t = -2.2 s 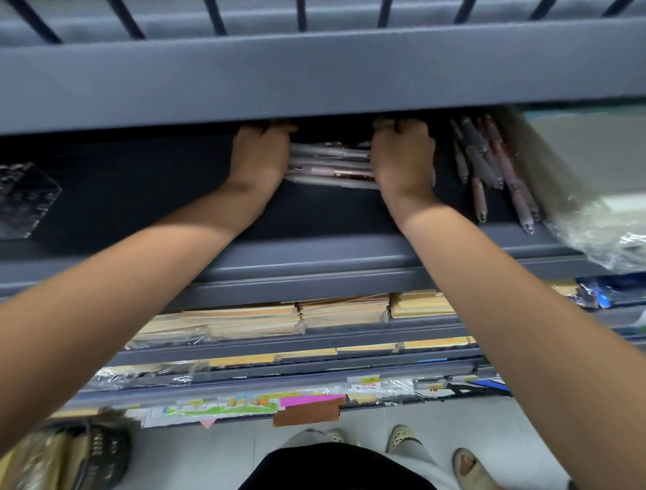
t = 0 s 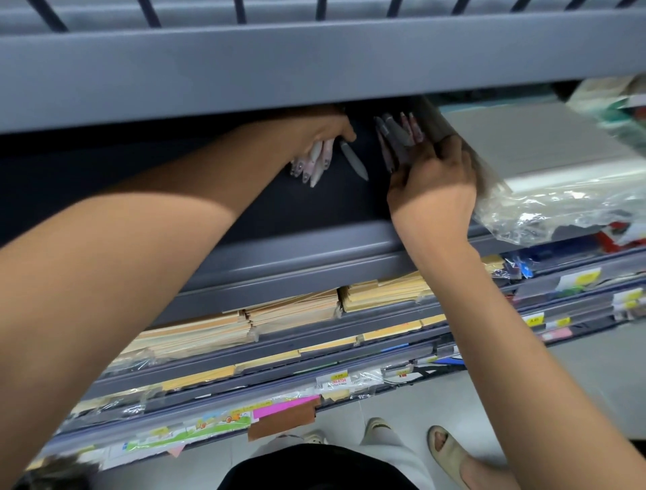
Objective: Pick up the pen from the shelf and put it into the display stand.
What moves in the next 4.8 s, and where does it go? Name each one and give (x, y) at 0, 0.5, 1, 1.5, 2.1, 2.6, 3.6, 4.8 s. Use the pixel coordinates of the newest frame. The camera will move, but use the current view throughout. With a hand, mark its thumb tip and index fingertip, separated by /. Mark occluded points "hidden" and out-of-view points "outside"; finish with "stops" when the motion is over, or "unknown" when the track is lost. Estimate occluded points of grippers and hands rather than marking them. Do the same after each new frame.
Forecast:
bunch of grey and pink pens: hidden hidden (249, 181) outside outside outside outside outside
grey pen: hidden hidden (387, 154) (241, 325) outside outside outside hidden

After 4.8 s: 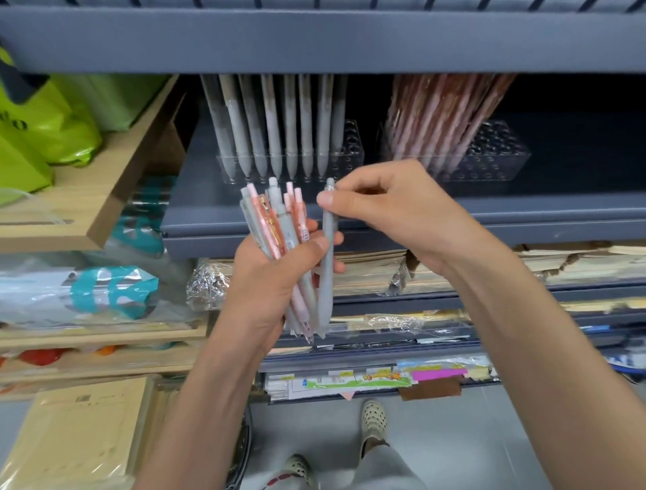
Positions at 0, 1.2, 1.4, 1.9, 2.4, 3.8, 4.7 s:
bunch of grey and pink pens: (288, 258) (262, 282) (259, 284) (252, 287) (251, 297) (439, 268) (440, 276)
pink pen: hidden hidden hidden hidden hidden (482, 187) (478, 117)
left hand: (324, 239)/(326, 229) (272, 215)/(291, 241) (254, 219)/(283, 239) (250, 222)/(278, 242) (263, 232)/(283, 254) (459, 234)/(465, 239) (454, 233)/(454, 249)
right hand: (320, 197)/(325, 207) (343, 112)/(343, 112) (344, 114)/(345, 114) (345, 127)/(347, 129) (356, 125)/(348, 119) (475, 193)/(469, 187) (489, 102)/(484, 111)

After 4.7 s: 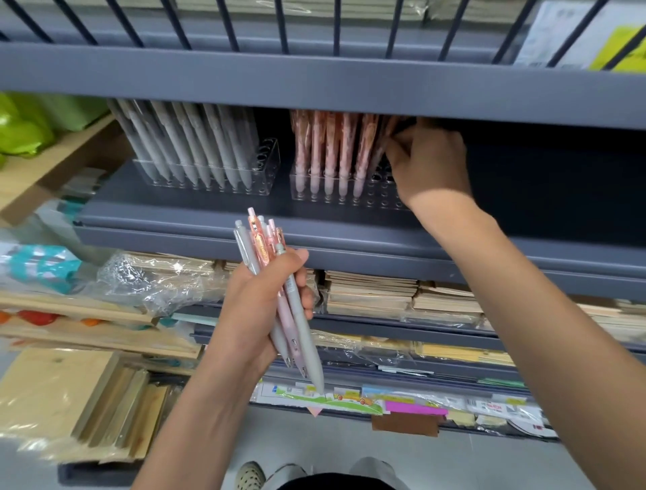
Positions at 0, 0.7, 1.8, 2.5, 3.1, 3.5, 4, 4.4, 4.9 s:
bunch of grey and pink pens: (282, 295) (251, 287) (163, 289) (102, 308) (120, 306) (138, 299) (198, 295) (259, 290) (280, 287)
grey pen: hidden hidden (286, 172) (272, 111) hidden hidden hidden hidden hidden
pink pen: hidden hidden hidden hidden hidden hidden (221, 277) (309, 223) (440, 140)
left hand: (310, 255)/(299, 270) (267, 235)/(262, 254) (189, 247)/(170, 262) (135, 269)/(119, 281) (140, 268)/(140, 278) (158, 262)/(162, 278) (220, 259)/(238, 262) (284, 258)/(294, 268) (315, 246)/(314, 275)
right hand: (389, 131)/(394, 139) (407, 162)/(394, 152) (263, 208)/(265, 201) (268, 132)/(278, 118) (292, 138)/(292, 129) (256, 167)/(246, 159) (225, 235)/(224, 237) (307, 220)/(306, 216) (427, 152)/(431, 134)

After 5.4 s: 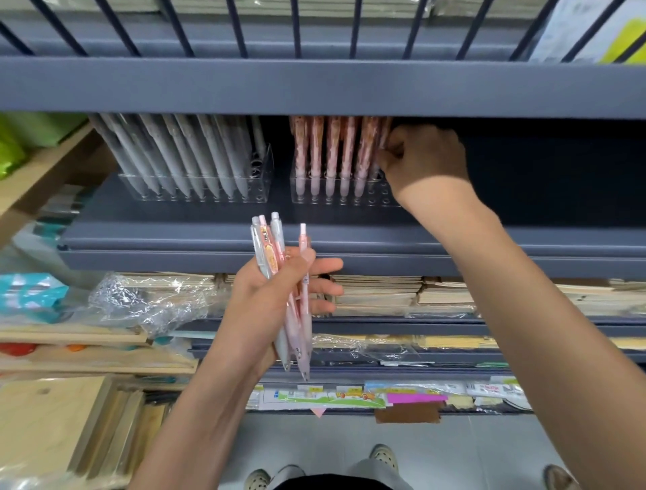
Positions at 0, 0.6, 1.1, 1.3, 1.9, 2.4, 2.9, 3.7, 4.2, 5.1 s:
bunch of grey and pink pens: (286, 293) (289, 293) (313, 292) (326, 291) (332, 300) (302, 300) (251, 302) (239, 305) (252, 306) (341, 297)
pink pen: hidden hidden (341, 300) (357, 297) (422, 186) (391, 147) (382, 152) (378, 153) (371, 154) hidden
pink pen: hidden hidden hidden hidden hidden hidden hidden (264, 310) (288, 314) (458, 167)
left hand: (311, 251)/(322, 255) (311, 247)/(322, 253) (338, 258)/(353, 254) (356, 257)/(368, 257) (353, 249)/(350, 264) (317, 249)/(332, 272) (265, 244)/(268, 266) (265, 262)/(269, 260) (282, 266)/(303, 268) (365, 253)/(361, 279)
right hand: (380, 144)/(392, 152) (381, 148)/(391, 156) (346, 224)/(342, 226) (359, 226)/(357, 231) (414, 180)/(414, 180) (407, 124)/(406, 138) (385, 144)/(394, 133) (376, 155)/(382, 157) (292, 244)/(287, 244) (456, 161)/(450, 162)

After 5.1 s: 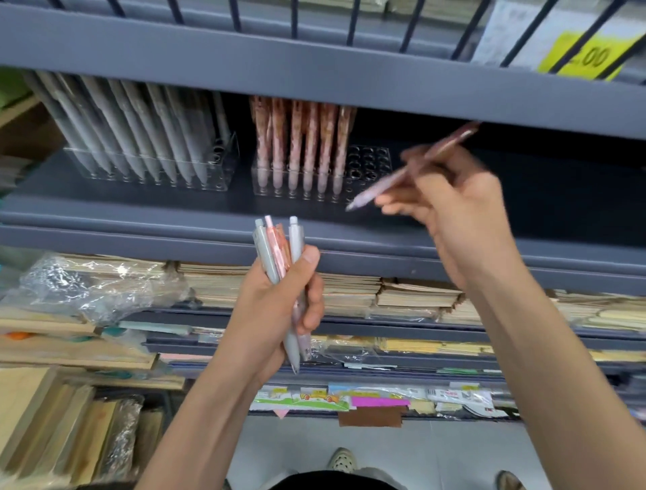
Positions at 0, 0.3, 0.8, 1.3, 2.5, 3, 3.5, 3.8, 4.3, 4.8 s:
bunch of grey and pink pens: (287, 291) (289, 292) (250, 287) (245, 279) (141, 295) (71, 305) (66, 302) (70, 301) (156, 292) (259, 284)
pink pen: (412, 169) (384, 127) hidden hidden hidden hidden hidden hidden hidden hidden
grey pen: hidden hidden (270, 278) (266, 262) (236, 148) (213, 111) hidden hidden hidden hidden
pink pen: hidden hidden hidden hidden (143, 292) (69, 303) (67, 296) (75, 291) (169, 287) (308, 233)
left hand: (314, 248)/(310, 274) (315, 248)/(325, 278) (262, 240)/(281, 251) (261, 241)/(286, 249) (155, 251)/(181, 256) (92, 265)/(117, 274) (75, 261)/(123, 283) (82, 268)/(118, 283) (178, 263)/(206, 267) (286, 259)/(302, 270)
right hand: (410, 162)/(404, 163) (403, 133)/(378, 139) (360, 128)/(359, 117) (386, 148)/(372, 142) (232, 154)/(230, 155) (211, 107)/(225, 115) (228, 110)/(240, 117) (196, 153)/(180, 152) (195, 242)/(202, 245) (318, 210)/(313, 211)

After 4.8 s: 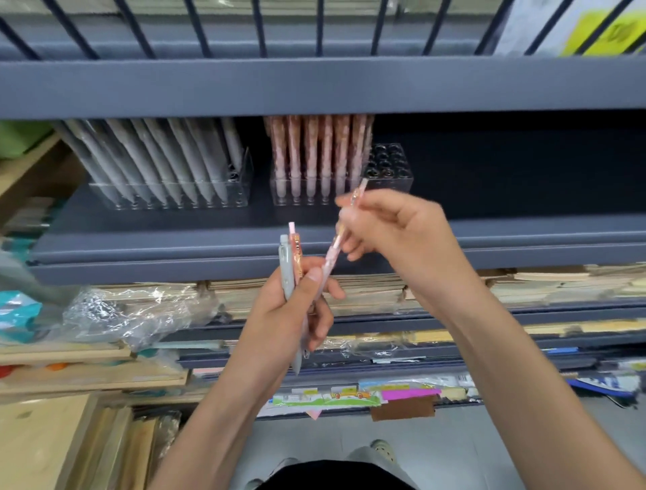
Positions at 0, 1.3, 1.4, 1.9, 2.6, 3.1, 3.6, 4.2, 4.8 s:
pink pen: (338, 240) (370, 148) (368, 148) (375, 146) hidden hidden hidden hidden hidden
pink pen: hidden (302, 282) (300, 282) (325, 266) (400, 182) (377, 143) (374, 147) hidden hidden
grey pen: hidden (277, 308) (275, 307) (286, 295) (316, 289) (291, 290) (250, 287) (219, 253) (233, 134)
left hand: (318, 267)/(334, 277) (295, 279)/(310, 280) (294, 279)/(306, 282) (321, 279)/(320, 285) (327, 254)/(342, 267) (287, 259)/(312, 257) (251, 281)/(258, 268) (198, 297)/(205, 285) (176, 265)/(160, 235)
right hand: (344, 216)/(338, 217) (377, 127)/(380, 127) (376, 130)/(378, 128) (353, 204)/(355, 217) (396, 185)/(399, 172) (379, 136)/(386, 140) (390, 148)/(384, 141) (235, 219)/(237, 217) (234, 134)/(233, 147)

